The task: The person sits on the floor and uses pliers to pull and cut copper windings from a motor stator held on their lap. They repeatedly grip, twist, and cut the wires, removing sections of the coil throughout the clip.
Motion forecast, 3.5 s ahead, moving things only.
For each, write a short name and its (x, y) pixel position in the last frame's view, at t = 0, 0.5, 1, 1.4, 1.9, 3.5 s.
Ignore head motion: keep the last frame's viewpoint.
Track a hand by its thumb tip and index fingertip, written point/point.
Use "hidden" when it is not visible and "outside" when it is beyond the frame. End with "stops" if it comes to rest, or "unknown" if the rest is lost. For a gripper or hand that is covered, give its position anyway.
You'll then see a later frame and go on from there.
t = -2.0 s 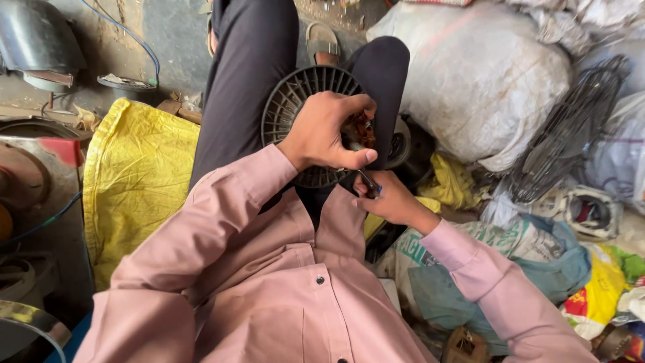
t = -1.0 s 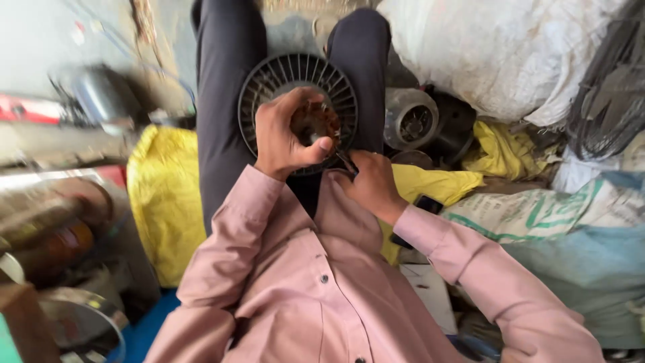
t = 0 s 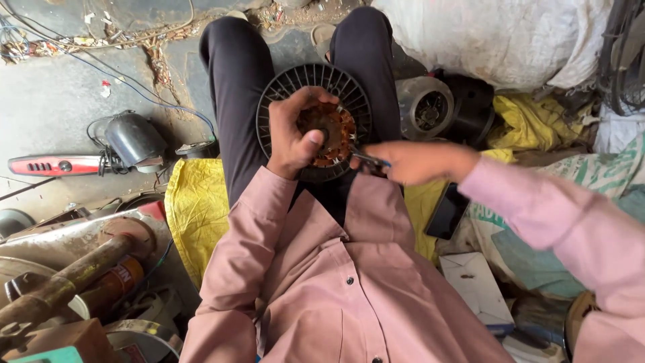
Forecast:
motor stator with copper windings: (329, 133) (337, 126) (347, 125) (344, 142) (348, 152) (357, 127)
small blue-handled wire cutters: (371, 159) (371, 157) (368, 164) (363, 168) (396, 165) (397, 172)
left hand: (318, 133)/(325, 98) (340, 128)/(334, 95) (346, 128)/(342, 99) (344, 139)/(341, 105) (342, 152)/(344, 114) (382, 159)/(351, 98)
right hand: (390, 181)/(353, 172) (364, 186)/(385, 168) (359, 190)/(378, 175) (348, 191)/(374, 183) (371, 178)/(388, 178) (399, 183)/(381, 156)

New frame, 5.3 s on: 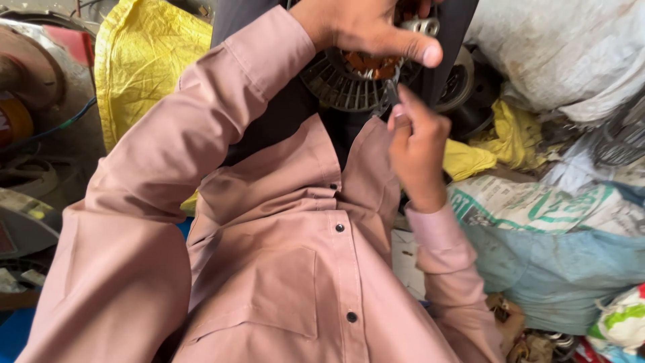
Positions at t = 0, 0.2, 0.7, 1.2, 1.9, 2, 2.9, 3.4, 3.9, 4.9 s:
motor stator with copper windings: hidden (387, 39) (395, 29) (386, 25) (422, 25) (427, 30) (428, 23) (412, 44) (413, 84) (423, 93)
small blue-handled wire cutters: (394, 98) (397, 93) (395, 87) (405, 107) (424, 117) (433, 120) (404, 170) (413, 178) (409, 175) (394, 173)
right hand: (397, 103)/(393, 81) (404, 103)/(397, 84) (396, 100)/(396, 81) (377, 129)/(386, 111) (403, 117)/(405, 114) (409, 126)/(411, 119) (382, 183)/(397, 182) (399, 182)/(401, 179) (394, 178)/(400, 173) (380, 184)/(391, 181)

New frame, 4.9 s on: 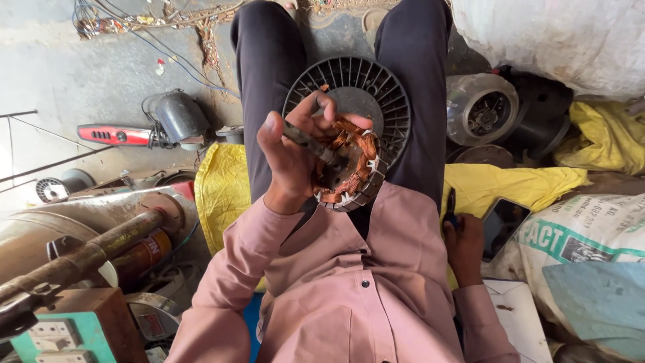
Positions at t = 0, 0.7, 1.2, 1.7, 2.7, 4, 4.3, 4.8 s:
motor stator with copper windings: (345, 164) (340, 164) (343, 167) (342, 173) (346, 172) (374, 120) (371, 108) (376, 95)
long-nose pliers with dark teal handles: hidden hidden (496, 215) (433, 223) (388, 203) (401, 178) (393, 170) (389, 166)
left hand: (262, 113)/(325, 124) (261, 114)/(322, 129) (272, 114)/(325, 128) (288, 112)/(333, 125) (289, 123)/(330, 122) (370, 147)/(353, 98) (354, 115)/(347, 83) (361, 109)/(354, 79)
right hand: (447, 224)/(459, 218) (433, 240)/(432, 230) (496, 234)/(504, 217) (448, 243)/(452, 217) (424, 235)/(419, 203) (382, 199)/(393, 190) (386, 189)/(392, 182) (399, 200)/(395, 191)

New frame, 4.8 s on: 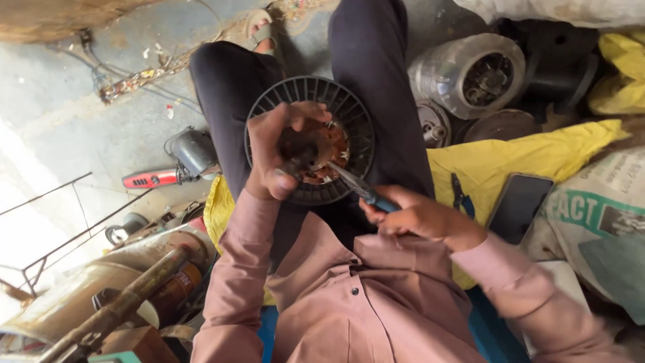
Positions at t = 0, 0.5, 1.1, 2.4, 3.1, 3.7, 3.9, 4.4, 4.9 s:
motor stator with copper windings: (314, 148) (306, 152) (301, 164) (305, 144) (319, 141) (315, 140) (316, 140) (312, 148) (303, 156)
small blue-handled wire cutters: (462, 198) (462, 198) hidden (462, 204) (378, 182) (344, 168) (339, 163) (345, 172) (353, 187)
long-nose pliers with dark teal handles: (367, 193) (362, 173) (367, 165) hidden hidden hidden hidden hidden hidden
left hand: (290, 177)/(298, 130) (293, 165)/(300, 121) (283, 154)/(286, 127) (242, 170)/(273, 132) (299, 162)/(301, 124) (288, 155)/(289, 122) (290, 155)/(291, 121) (300, 159)/(318, 115) (279, 162)/(293, 128)
right hand: (383, 226)/(378, 216) (379, 193)/(379, 179) (390, 170)/(383, 159) (456, 213)/(469, 209) (399, 194)/(400, 188) (373, 178)/(384, 182) (370, 178)/(381, 181) (355, 187)/(353, 174) (345, 189)/(349, 181)

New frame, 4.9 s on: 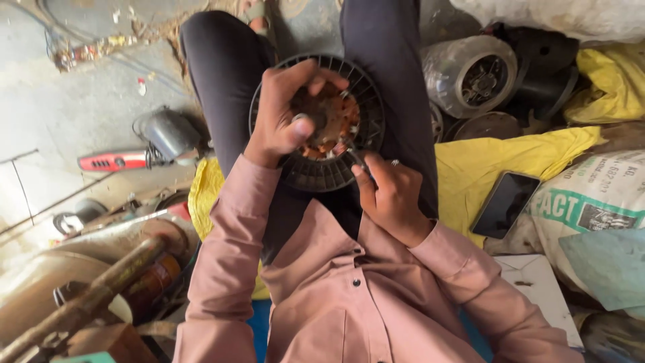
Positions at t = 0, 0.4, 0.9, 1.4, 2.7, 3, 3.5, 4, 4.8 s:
motor stator with copper windings: (326, 121) (323, 115) (314, 115) (320, 118) (311, 126) (311, 124) (311, 120) stops
small blue-handled wire cutters: (360, 163) (383, 159) (408, 150) (428, 160) (392, 149) (389, 144) (384, 139) (381, 136) (376, 139)
left hand: (307, 121)/(310, 92) (276, 115)/(296, 92) (219, 105)/(274, 86) (309, 118)/(289, 102) (332, 119)/(334, 24) (328, 113)/(327, 40) (324, 103)/(321, 38) (327, 95)/(306, 24) (321, 89)/(308, 46)
right hand: (356, 163)/(360, 156) (373, 162)/(370, 152) (398, 155)/(388, 146) (420, 163)/(418, 152) (388, 157)/(397, 159) (389, 154)/(392, 160) (386, 147)/(385, 155) (381, 142)/(384, 148) (370, 144)/(383, 145)

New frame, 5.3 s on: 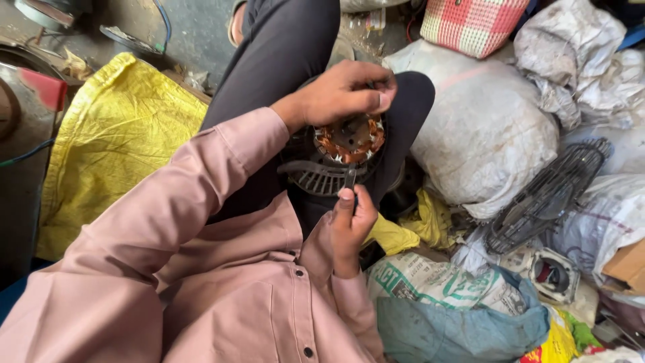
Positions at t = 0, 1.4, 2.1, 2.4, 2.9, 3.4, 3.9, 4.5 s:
motor stator with copper windings: (349, 131) (350, 130) (347, 126) (342, 126) (344, 118) (354, 124) (353, 125) (344, 129)
small blue-handled wire cutters: (350, 186) (448, 257) (417, 174) (403, 157) (386, 200) (372, 178) (377, 171) (348, 175)
left hand: (380, 102)/(381, 100) (406, 111)/(380, 109) (390, 98)/(376, 106) (388, 99)/(373, 105) (391, 89)/(373, 100) (399, 98)/(372, 102) (400, 95)/(371, 91) (390, 115)/(362, 104)
right hand: (348, 190)/(340, 195) (448, 268)/(462, 270) (408, 173)/(406, 177) (394, 162)/(395, 145) (384, 212)/(372, 197) (371, 188)/(364, 182) (377, 178)/(377, 180) (343, 177)/(353, 181)

